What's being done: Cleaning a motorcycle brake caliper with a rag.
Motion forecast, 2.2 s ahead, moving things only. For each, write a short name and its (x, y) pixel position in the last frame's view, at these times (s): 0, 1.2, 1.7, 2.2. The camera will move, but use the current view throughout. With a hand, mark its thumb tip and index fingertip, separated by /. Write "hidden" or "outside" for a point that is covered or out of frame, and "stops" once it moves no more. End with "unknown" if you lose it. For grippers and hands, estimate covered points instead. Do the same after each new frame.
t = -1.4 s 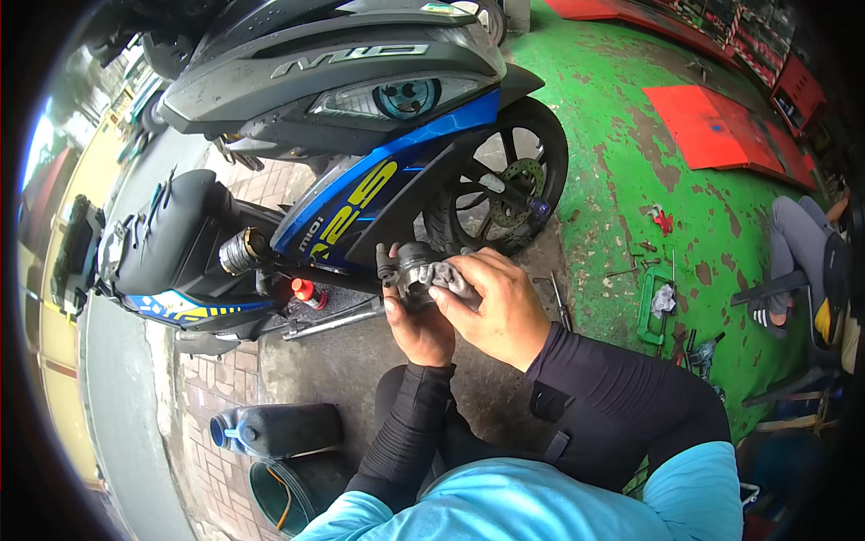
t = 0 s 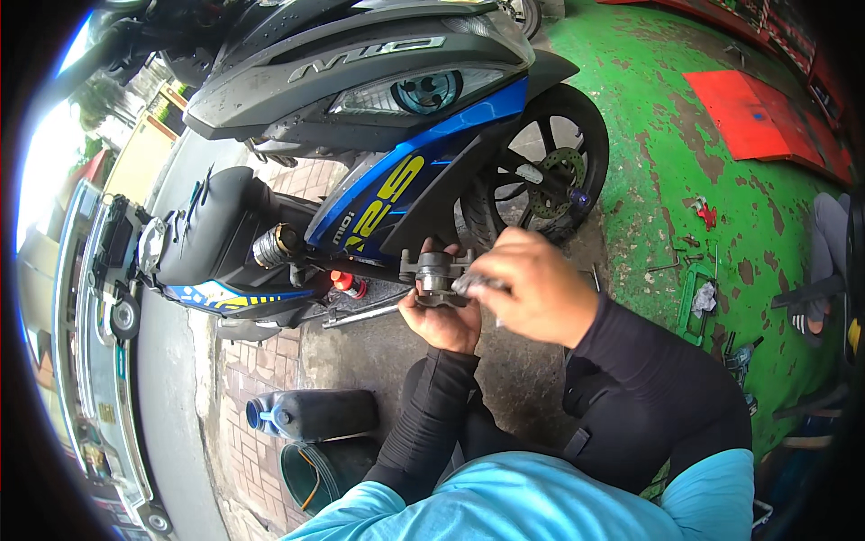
dark metal brake caliper: (435, 275) (446, 289) (552, 297) (540, 284)
dirty white rag: (478, 284) (662, 286) (709, 359) (694, 348)
left hand: (406, 291)/(428, 242) (412, 291)/(423, 249) (544, 320)/(540, 277) (532, 314)/(528, 272)
right hand: (480, 293)/(483, 282) (685, 255)/(690, 248) (731, 369)/(727, 366) (698, 346)/(709, 359)

